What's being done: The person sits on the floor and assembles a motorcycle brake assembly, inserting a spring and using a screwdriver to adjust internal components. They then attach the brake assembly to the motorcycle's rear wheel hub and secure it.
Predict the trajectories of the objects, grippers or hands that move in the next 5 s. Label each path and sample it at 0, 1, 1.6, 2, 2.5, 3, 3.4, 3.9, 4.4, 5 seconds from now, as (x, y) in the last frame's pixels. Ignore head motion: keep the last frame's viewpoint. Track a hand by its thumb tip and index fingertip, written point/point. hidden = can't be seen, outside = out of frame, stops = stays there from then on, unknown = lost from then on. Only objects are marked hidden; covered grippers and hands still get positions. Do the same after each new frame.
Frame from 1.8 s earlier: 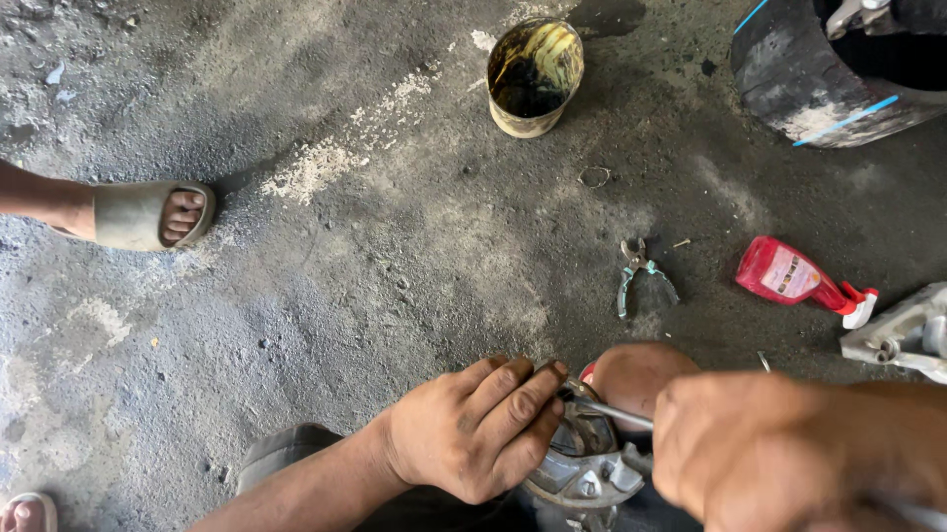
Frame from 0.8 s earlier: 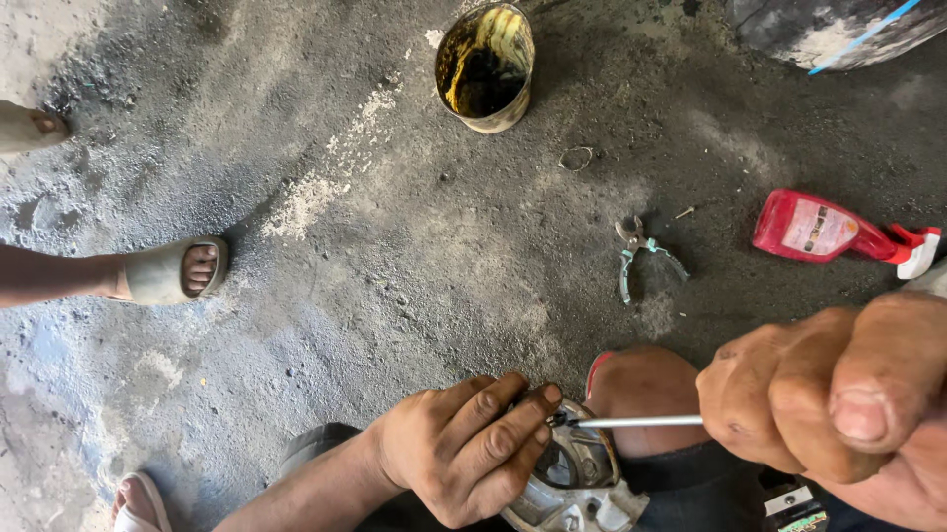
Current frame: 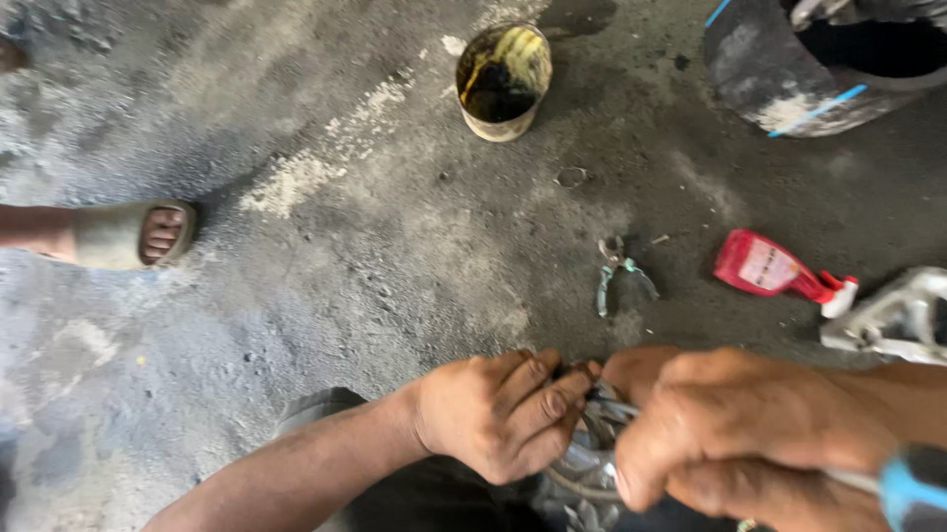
silver brake shoe assembly: (580, 461) (587, 456) (582, 448) (598, 417) (595, 390) (605, 385) (608, 391) (587, 382) (568, 387) (564, 374)
long screwdriver with blue and black handle: (851, 480) (660, 278) stops
left hand: (559, 419)/(559, 399) (541, 406)/(546, 395) (532, 408)/(528, 404) (547, 395)/(535, 389) (540, 385)/(554, 351) (582, 358)/(562, 325) (577, 367)/(602, 295) (564, 352)/(554, 331) (542, 359)/(541, 291) (540, 344)/(533, 291)
right hand: (722, 485)/(680, 495) (612, 379)/(587, 347) (594, 415)/(576, 395) (607, 356)/(568, 334) (610, 326)/(567, 315) (622, 318)/(575, 319) (613, 336)/(576, 332) (601, 328)/(569, 316) (587, 336)/(549, 329) (578, 317)/(538, 306)

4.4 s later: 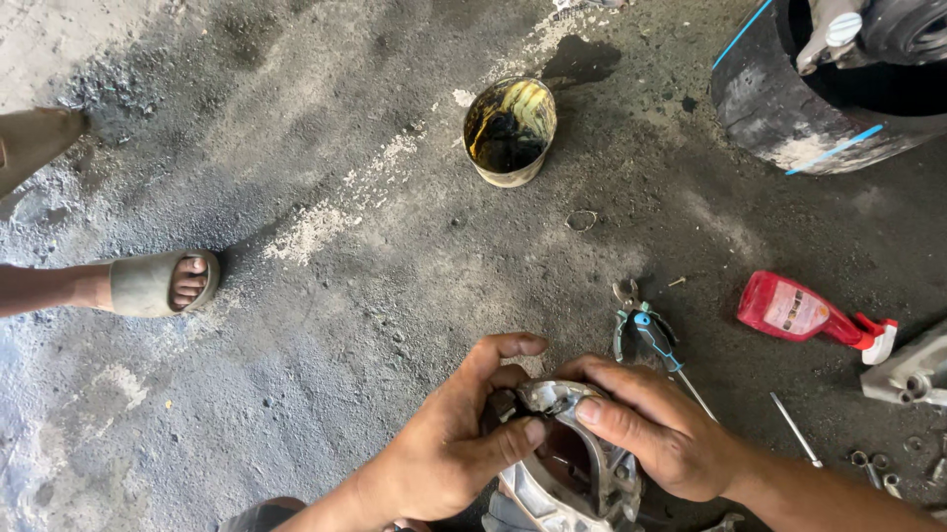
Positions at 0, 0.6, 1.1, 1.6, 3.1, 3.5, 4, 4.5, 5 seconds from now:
silver brake shoe assembly: (570, 458) (566, 444) (558, 430) (553, 415) (499, 429) (495, 416) (521, 417) (545, 465) (490, 452)
small metal spring: hidden hidden (558, 435) (508, 385) hidden hidden hidden hidden hidden
left hand: (541, 430)/(540, 355) (539, 413)/(533, 354) (512, 396)/(482, 355) (498, 411)/(466, 357) (489, 401)/(457, 331) (486, 382)/(458, 312) (510, 381)/(513, 308) (511, 422)/(524, 345) (481, 410)/(493, 365)
right hand: (589, 403)/(552, 391) (579, 383)/(541, 368) (597, 371)/(560, 350) (590, 352)/(557, 337) (513, 410)/(504, 355) (522, 392)/(512, 336) (560, 364)/(526, 340) (556, 421)/(546, 374) (675, 316)/(683, 307)

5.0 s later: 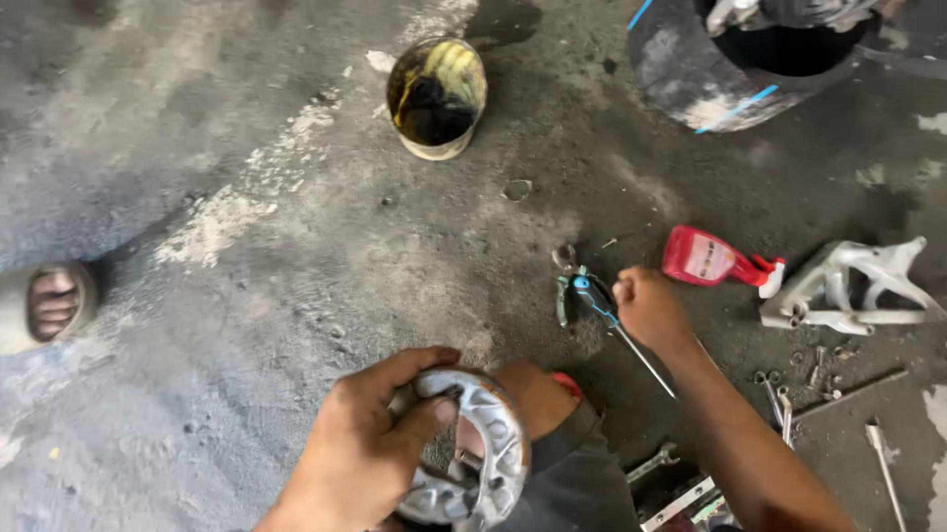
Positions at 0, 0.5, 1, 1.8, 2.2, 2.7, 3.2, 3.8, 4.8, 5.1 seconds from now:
silver brake shoe assembly: (466, 448) (504, 437) (562, 380) (550, 368) (551, 369) (545, 360) (553, 360) (567, 365) (559, 358) (559, 366)
long screwdriver with blue and black handle: (618, 328) (664, 327) (731, 484) (597, 493) (632, 479) (676, 441) (666, 457) (691, 445) (630, 489) (642, 506)
left hand: (450, 407)/(457, 356) (470, 400)/(476, 360) (543, 344)/(537, 309) (532, 331)/(529, 290) (537, 331)/(534, 290) (544, 313)/(546, 275) (547, 314)/(545, 280) (560, 319)/(560, 280) (550, 311)/(546, 279) (550, 319)/(548, 286)
right hand: (614, 278)/(619, 268) (639, 316)/(654, 303) outside/(838, 502) outside outside outside/(678, 511) outside outside/(693, 523) outside outside

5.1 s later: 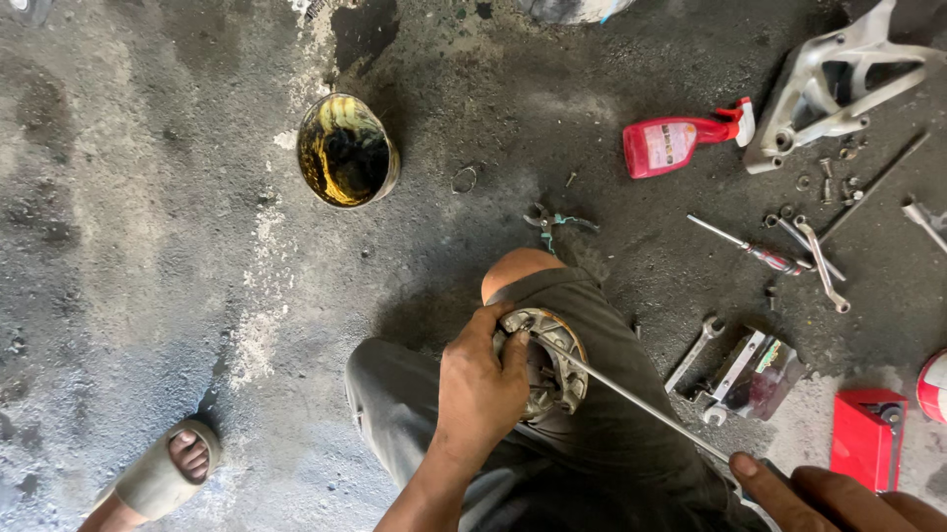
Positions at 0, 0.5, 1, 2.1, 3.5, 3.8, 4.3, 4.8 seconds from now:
silver brake shoe assembly: (545, 365) (545, 362) (543, 359) (555, 355) (557, 347) (539, 360) (533, 358) (523, 394)
long screwdriver with blue and black handle: (669, 423) (674, 408) (674, 402) (670, 392) (667, 397) (733, 371) (673, 283) (571, 323)
left hand: (521, 332)/(508, 303) (520, 330)/(508, 302) (519, 329)/(506, 300) (531, 326)/(520, 299) (537, 315)/(524, 294) (519, 329)/(508, 302) (517, 325)/(511, 296) (498, 337)/(506, 306)
right hand: (778, 513)/(748, 462) (783, 487)/(725, 445) (773, 491)/(714, 435) (746, 447)/(678, 420) (746, 468)/(699, 414) (827, 471)/(768, 408) (679, 310)/(687, 272) (564, 381)/(506, 391)

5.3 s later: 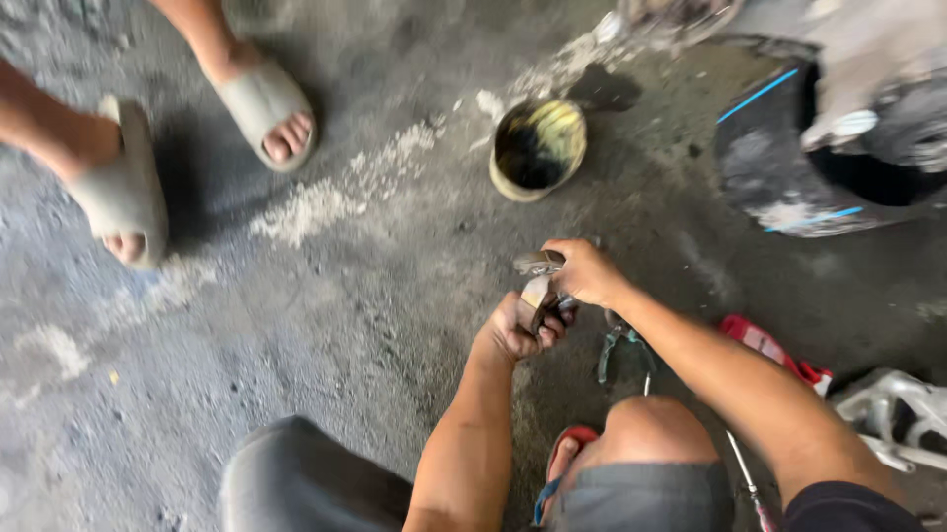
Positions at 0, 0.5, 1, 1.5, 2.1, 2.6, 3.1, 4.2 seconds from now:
silver brake shoe assembly: (542, 288) (526, 369) (550, 359) (538, 349) (525, 377) (516, 389) stops
small metal spring: hidden hidden hidden hidden (507, 331) (505, 329) (507, 371) hidden
left hand: (544, 293)/(565, 301) (529, 366)/(563, 386) (514, 334)/(540, 346) (525, 349)/(531, 340) (518, 374)/(525, 359) (508, 388)/(513, 371) (507, 386)/(512, 373) (505, 365)/(507, 368)
right hand: (535, 287)/(536, 264) (528, 373)/(522, 352) (544, 349)/(540, 340) (541, 340)/(536, 321) (541, 371)/(529, 321) (508, 327)/(506, 325) (511, 373)/(511, 366) (523, 380)/(523, 357)

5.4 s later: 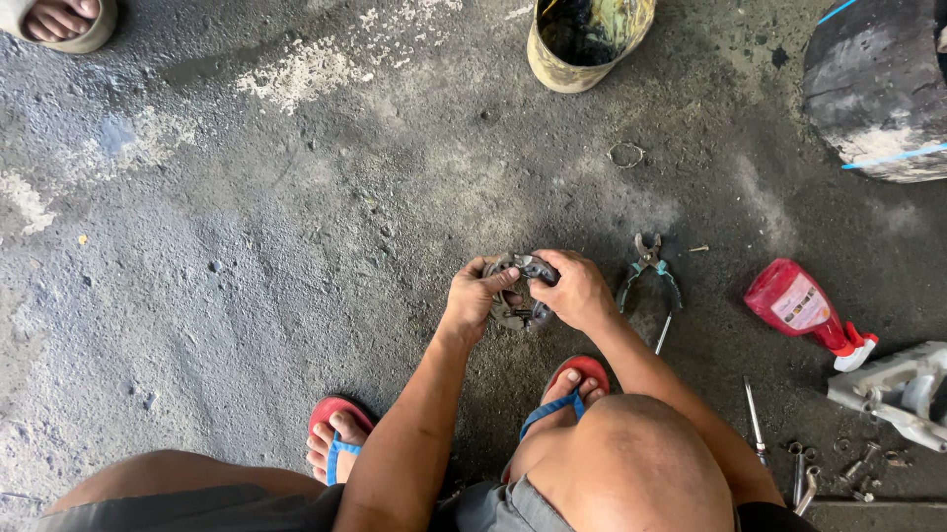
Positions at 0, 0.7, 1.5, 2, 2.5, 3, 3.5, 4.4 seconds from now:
silver brake shoe assembly: (521, 291) (520, 291) (523, 283) (528, 280) (527, 280) (525, 284) (522, 282) (653, 191)
left hand: (514, 271)/(508, 263) (521, 275)/(504, 261) (522, 261)/(502, 256) (529, 261)/(511, 257) (534, 260)/(527, 250) (531, 268)/(523, 264) (526, 260)/(517, 258) (672, 179)/(663, 152)
right hand: (533, 283)/(537, 253) (533, 287)/(537, 260) (533, 274)/(541, 254) (539, 270)/(546, 246) (542, 270)/(548, 245) (536, 272)/(543, 247) (536, 271)/(544, 247) (669, 204)/(693, 160)

